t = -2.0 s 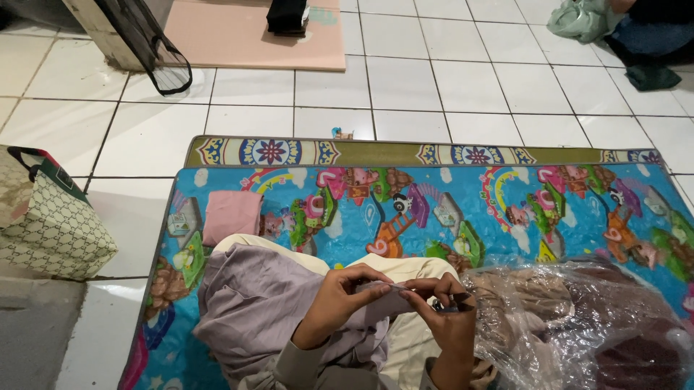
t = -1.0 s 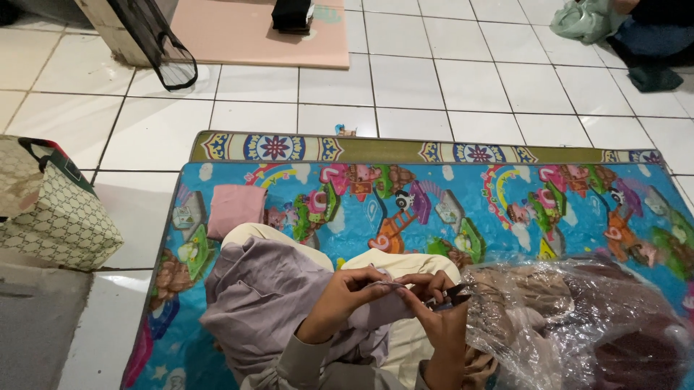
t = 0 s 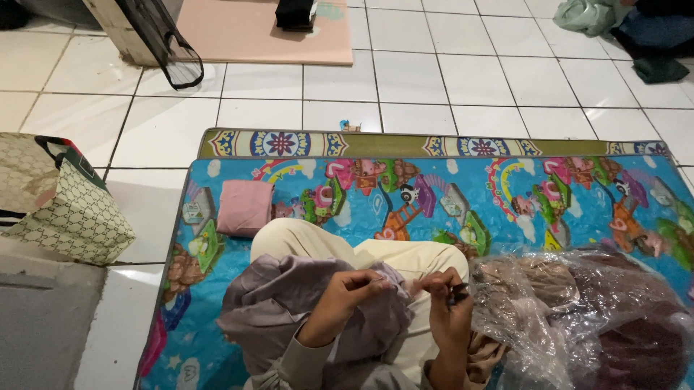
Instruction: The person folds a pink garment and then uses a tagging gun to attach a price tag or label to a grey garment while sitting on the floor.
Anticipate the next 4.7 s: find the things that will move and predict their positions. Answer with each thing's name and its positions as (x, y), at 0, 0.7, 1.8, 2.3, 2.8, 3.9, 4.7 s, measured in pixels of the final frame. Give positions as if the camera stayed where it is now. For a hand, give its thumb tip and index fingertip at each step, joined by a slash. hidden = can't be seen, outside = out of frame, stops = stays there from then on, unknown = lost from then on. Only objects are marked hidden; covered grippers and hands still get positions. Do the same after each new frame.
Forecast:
lavender-grey garment: (295, 309) (291, 291) (289, 296) stops
black thread snips: (455, 294) (413, 291) (404, 292) stops
right hand: (432, 282)/(434, 294) (409, 301)/(410, 277) (409, 301)/(405, 281) (409, 300)/(408, 281) stops

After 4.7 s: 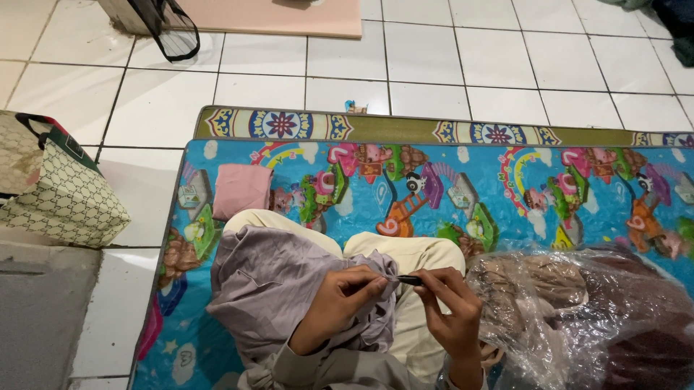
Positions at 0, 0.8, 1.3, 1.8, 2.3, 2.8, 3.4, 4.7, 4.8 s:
black thread snips: (412, 281) (421, 278) (424, 284) (418, 290) (428, 282) (419, 288) (415, 288) (409, 286) (409, 288)
left hand: (382, 286)/(389, 288) (382, 280)/(377, 285) (389, 290)/(389, 275) (378, 283)/(375, 280) (372, 278)/(369, 281) (376, 287)/(364, 290) (379, 299)/(366, 299) stops
right hand: (416, 288)/(416, 269) (401, 281)/(401, 285) (399, 288)/(401, 282) (394, 302)/(396, 291) (405, 294)/(410, 273) (414, 293)/(420, 275) (414, 292)/(418, 278) (406, 294)/(412, 275) (406, 294)/(412, 276)

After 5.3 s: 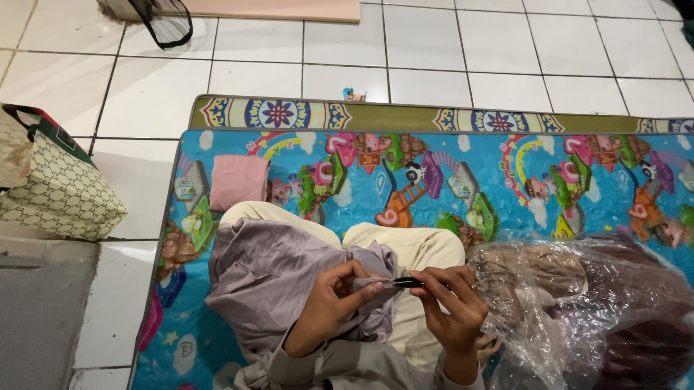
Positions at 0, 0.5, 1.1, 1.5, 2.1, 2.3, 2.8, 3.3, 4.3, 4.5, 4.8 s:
black thread snips: (410, 283) (416, 281) (411, 279) (411, 280) (426, 272) (425, 284) (422, 281) (424, 276) (399, 276) (406, 277) (399, 276)
left hand: (378, 292)/(365, 293) (377, 289)/(364, 292) (372, 283)/(358, 286) (374, 287)/(359, 288) (372, 288)/(358, 289) (373, 282)/(364, 284) (387, 280)/(389, 276) (377, 272)/(374, 288) (377, 271)/(385, 279) (375, 271)/(383, 278) (377, 272)/(380, 284)
right hand: (406, 285)/(414, 271) (414, 282)/(420, 271) (407, 286)/(415, 269) (407, 286)/(414, 270) (423, 280)/(425, 261) (402, 292)/(405, 265) (396, 276)/(396, 269) (410, 286)/(414, 259) (393, 283)/(395, 266) (399, 282)/(402, 266) (393, 282)/(395, 267)

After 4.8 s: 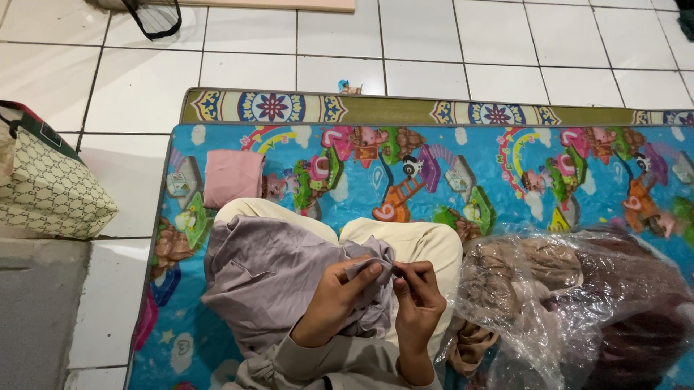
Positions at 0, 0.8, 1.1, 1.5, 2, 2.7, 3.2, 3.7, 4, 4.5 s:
black thread snips: (398, 271) (426, 289) (423, 290) (415, 282) (414, 276) (425, 276) (420, 281) (417, 276) (413, 278) (404, 281)
left hand: (376, 268)/(379, 280) (377, 288)/(366, 276) (377, 291)/(361, 284) (373, 302)/(354, 291) (372, 298)/(353, 290) (374, 276)/(382, 282) (381, 291)/(384, 296) (385, 289)/(387, 290) (371, 277)/(380, 276) (384, 287)/(391, 280)
right hand: (392, 277)/(394, 262) (397, 291)/(401, 285) (393, 294)/(402, 273) (407, 295)/(406, 272) (410, 282)/(405, 266) (407, 280)/(408, 279) (405, 285)/(404, 284) (399, 282)/(399, 277) (401, 286)/(407, 265) (394, 288)/(405, 269)

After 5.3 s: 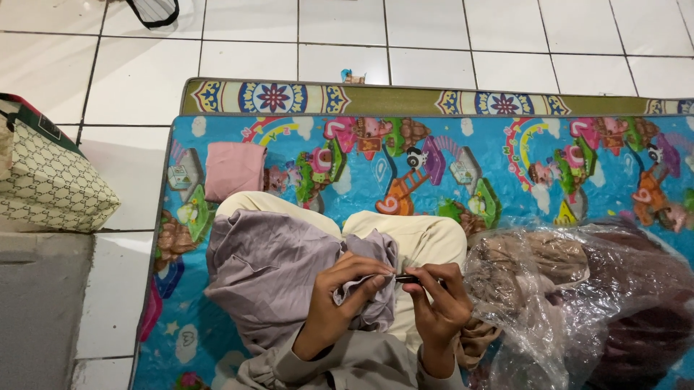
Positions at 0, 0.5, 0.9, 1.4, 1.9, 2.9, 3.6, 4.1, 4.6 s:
black thread snips: (409, 278) (404, 278) (417, 276) (415, 282) (428, 287) (445, 271) (415, 283) (412, 281) (409, 277)
left hand: (382, 283)/(391, 277) (381, 285)/(389, 278) (380, 282)/(387, 279) (363, 268)/(370, 269) (339, 260)/(345, 263) (370, 272)/(363, 266) (368, 269)/(370, 247) (369, 270)/(376, 242) (369, 268)/(374, 236)
right hand: (399, 282)/(409, 267) (397, 281)/(406, 266) (407, 279)/(411, 263) (391, 287)/(391, 282) (411, 295)/(410, 290) (428, 278)/(431, 250) (406, 290)/(420, 273) (409, 284)/(419, 273) (407, 280)/(417, 270)

